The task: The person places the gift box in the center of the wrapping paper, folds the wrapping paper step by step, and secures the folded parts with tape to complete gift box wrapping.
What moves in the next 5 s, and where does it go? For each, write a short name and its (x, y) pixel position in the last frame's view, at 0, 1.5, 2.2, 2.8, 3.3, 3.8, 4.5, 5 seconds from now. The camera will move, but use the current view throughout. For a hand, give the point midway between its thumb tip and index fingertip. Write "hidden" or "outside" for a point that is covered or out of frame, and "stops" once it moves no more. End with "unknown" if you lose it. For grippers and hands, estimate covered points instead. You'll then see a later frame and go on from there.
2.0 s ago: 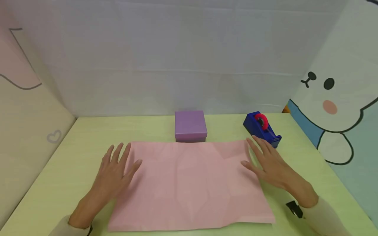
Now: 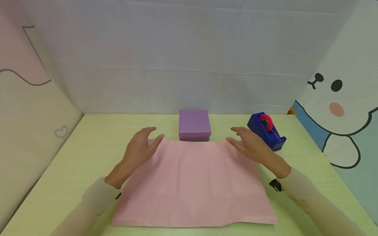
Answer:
left hand: (158, 133) (178, 125) (182, 123) (185, 123) (186, 123) (185, 121) (189, 123) (188, 125)
right hand: (229, 135) (208, 126) (204, 124) (204, 124) (203, 123) (203, 122) (205, 123) (206, 125)

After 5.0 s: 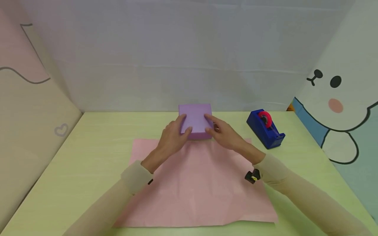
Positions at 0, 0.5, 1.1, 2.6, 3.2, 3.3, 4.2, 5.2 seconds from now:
purple gift box: (196, 121) (196, 125) (196, 132) (195, 156) (193, 164) stops
left hand: (187, 122) (187, 127) (187, 136) (184, 161) (182, 168) (182, 169) (184, 173) (185, 171)
right hand: (205, 122) (205, 127) (206, 135) (206, 161) (205, 170) (205, 171) stops

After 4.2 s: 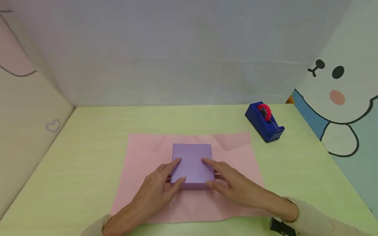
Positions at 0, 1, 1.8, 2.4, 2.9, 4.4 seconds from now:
right hand: (204, 171) (204, 169) (203, 166) (204, 167) (206, 167) (235, 155)

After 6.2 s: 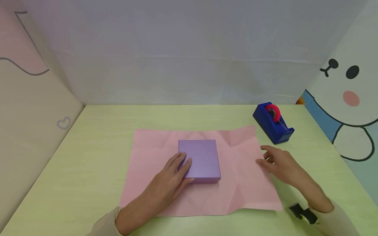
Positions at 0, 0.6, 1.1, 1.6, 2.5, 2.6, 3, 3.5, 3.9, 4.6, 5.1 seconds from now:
pink and blue wrapping paper: (198, 186) (199, 186) (199, 186) (198, 186) (197, 188) (197, 188) (197, 187) (196, 187) (194, 187) (192, 181) (194, 180)
right hand: (258, 154) (257, 153) (255, 151) (250, 150) (232, 147) (230, 147) (224, 146) (211, 147) (203, 151) (195, 157) (192, 157)

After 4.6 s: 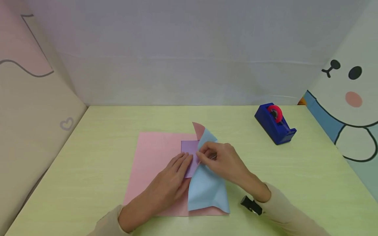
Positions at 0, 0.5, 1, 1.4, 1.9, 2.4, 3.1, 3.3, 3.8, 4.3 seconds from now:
pink and blue wrapping paper: (195, 181) (197, 180) (197, 179) (196, 175) stops
right hand: (197, 157) (195, 157) (199, 157) (208, 154) (210, 153) (210, 154) (209, 155) (209, 156) (208, 160) (209, 162)

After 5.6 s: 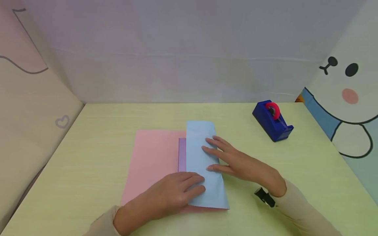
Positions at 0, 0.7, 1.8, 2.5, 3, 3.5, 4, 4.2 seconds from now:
left hand: (200, 191) (195, 195) (159, 160) (144, 158) (134, 161) (131, 165) (130, 162) (130, 158)

